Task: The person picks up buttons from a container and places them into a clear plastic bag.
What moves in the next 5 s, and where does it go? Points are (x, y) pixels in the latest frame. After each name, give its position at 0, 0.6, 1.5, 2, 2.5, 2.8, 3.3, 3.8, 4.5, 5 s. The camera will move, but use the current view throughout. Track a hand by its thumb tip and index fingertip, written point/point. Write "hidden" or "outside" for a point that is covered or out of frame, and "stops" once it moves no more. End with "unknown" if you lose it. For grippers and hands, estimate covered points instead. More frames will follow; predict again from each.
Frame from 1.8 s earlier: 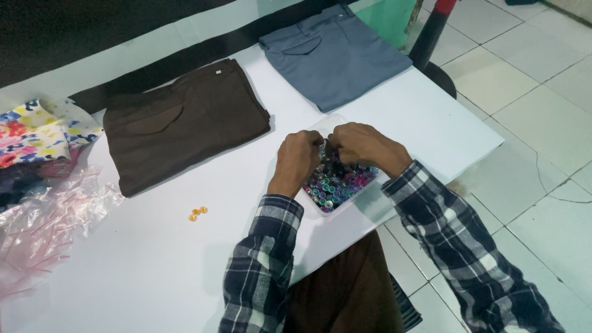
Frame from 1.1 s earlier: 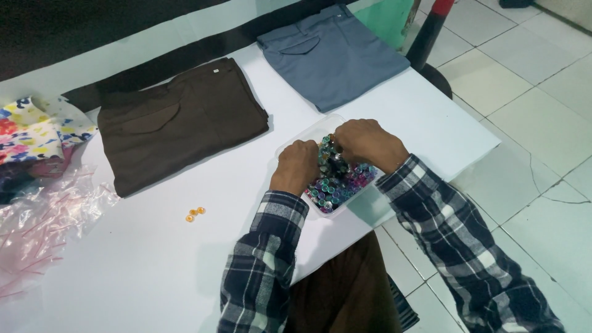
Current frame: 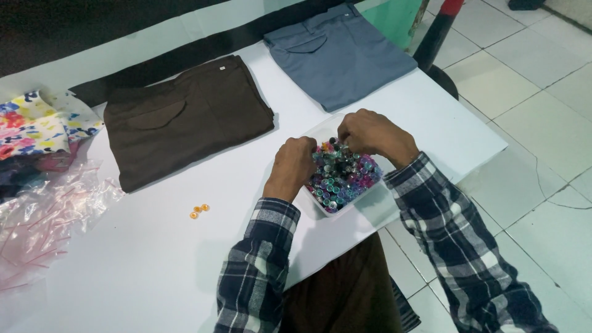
orange button: hidden hidden hidden hidden hidden hidden hidden (196, 201) (212, 212) (204, 218)
orange button: hidden hidden hidden hidden hidden hidden (314, 145) (232, 195) (215, 213) (203, 222)
left hand: (306, 160)/(313, 153) (305, 156)/(312, 147) (307, 165)/(316, 158) (308, 164)/(314, 152) (326, 147)/(322, 139) (326, 146)/(321, 134) (317, 147)/(313, 135) (203, 200)/(192, 191) (214, 216)/(205, 208) (230, 193)/(219, 187)
right hand: (351, 142)/(342, 144) (336, 150)/(336, 149) (341, 144)/(338, 144) (334, 152)/(330, 152) (328, 149)/(319, 141) (329, 149)/(321, 131) (320, 150)/(310, 131) (236, 196)/(231, 183) (217, 213)/(217, 200) (259, 192)/(256, 178)

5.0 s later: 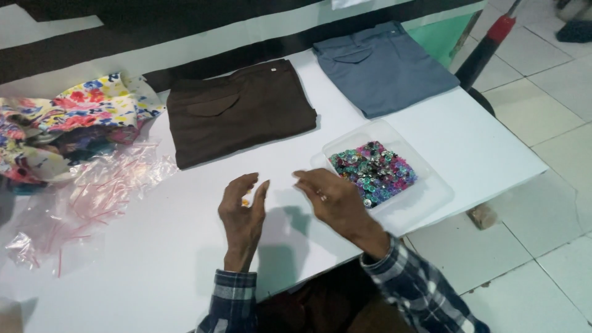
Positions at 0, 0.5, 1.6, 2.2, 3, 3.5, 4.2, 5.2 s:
left hand: (267, 185)/(257, 178) (334, 168)/(343, 158) (338, 169)/(346, 164) (337, 176)/(343, 168) (336, 175)/(343, 165) (336, 178)/(338, 167) (334, 175)/(337, 166) (347, 159)/(352, 152)
right hand: (296, 187)/(294, 173) (358, 158)/(351, 156) (374, 150)/(366, 154) (374, 163)/(362, 162) (368, 164)/(360, 161) (360, 157)/(356, 157) (367, 156)/(359, 158) (356, 151)/(348, 156)

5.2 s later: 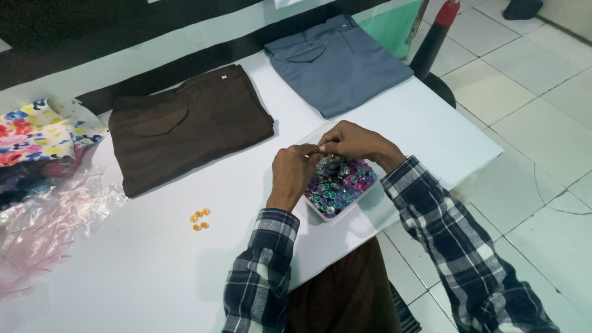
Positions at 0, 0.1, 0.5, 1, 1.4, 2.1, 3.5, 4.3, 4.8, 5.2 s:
orange button: hidden hidden hidden hidden hidden hidden (293, 161) (218, 217) (225, 220) (220, 214)
left hand: (315, 157)/(319, 149) (315, 156)/(319, 149) (314, 158)/(317, 151) (312, 153)/(316, 143) (309, 148)/(311, 137) (308, 148)/(311, 136) (298, 167)/(292, 154) (216, 222)/(212, 217) (217, 227)/(209, 221) (217, 221)/(210, 220)
right hand: (322, 148)/(316, 154) (320, 149)/(313, 155) (325, 155)/(316, 151) (332, 142)/(330, 146) (334, 145)/(327, 150) (331, 156)/(320, 153) (296, 161)/(292, 155) (222, 216)/(220, 207) (227, 220)/(225, 208) (222, 215)/(220, 204)

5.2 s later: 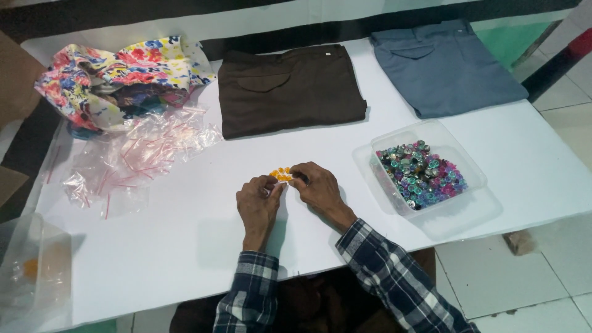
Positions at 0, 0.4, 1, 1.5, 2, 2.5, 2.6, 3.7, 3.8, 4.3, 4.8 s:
left hand: (282, 185)/(276, 182) (280, 184)/(275, 183) (324, 165)/(326, 163) (375, 167)/(379, 165) (373, 162)/(374, 164) (372, 163)/(375, 164) (370, 163)/(375, 164) (373, 166)/(382, 162) stops
right hand: (290, 180)/(290, 170) (290, 180)/(291, 170) (328, 172)/(327, 159) (402, 160)/(391, 157) (406, 162)/(402, 160) (411, 159)/(405, 159) (413, 155)/(408, 157) (416, 162)/(403, 161) (402, 164)/(399, 162) (392, 159)/(402, 157) (399, 157)/(397, 161)

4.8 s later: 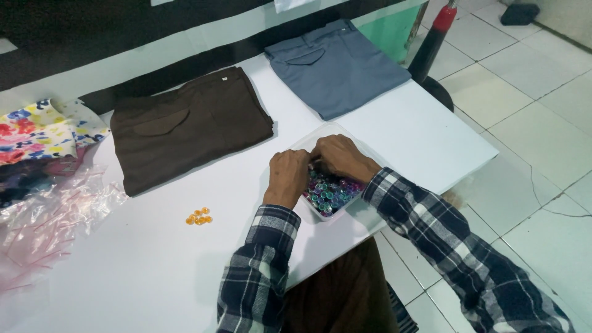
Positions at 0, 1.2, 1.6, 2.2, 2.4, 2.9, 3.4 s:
left hand: (298, 167)/(304, 164) (300, 161)/(307, 153) (304, 177)/(303, 172) (313, 161)/(314, 144) (317, 157)/(319, 143) (315, 171)/(323, 166) (322, 160)/(323, 145)
right hand: (319, 158)/(319, 162) (324, 156)/(316, 152) (318, 166)/(316, 160) (318, 153)/(309, 153) (320, 149)/(315, 153) (335, 164)/(332, 164) (326, 152)/(320, 156)

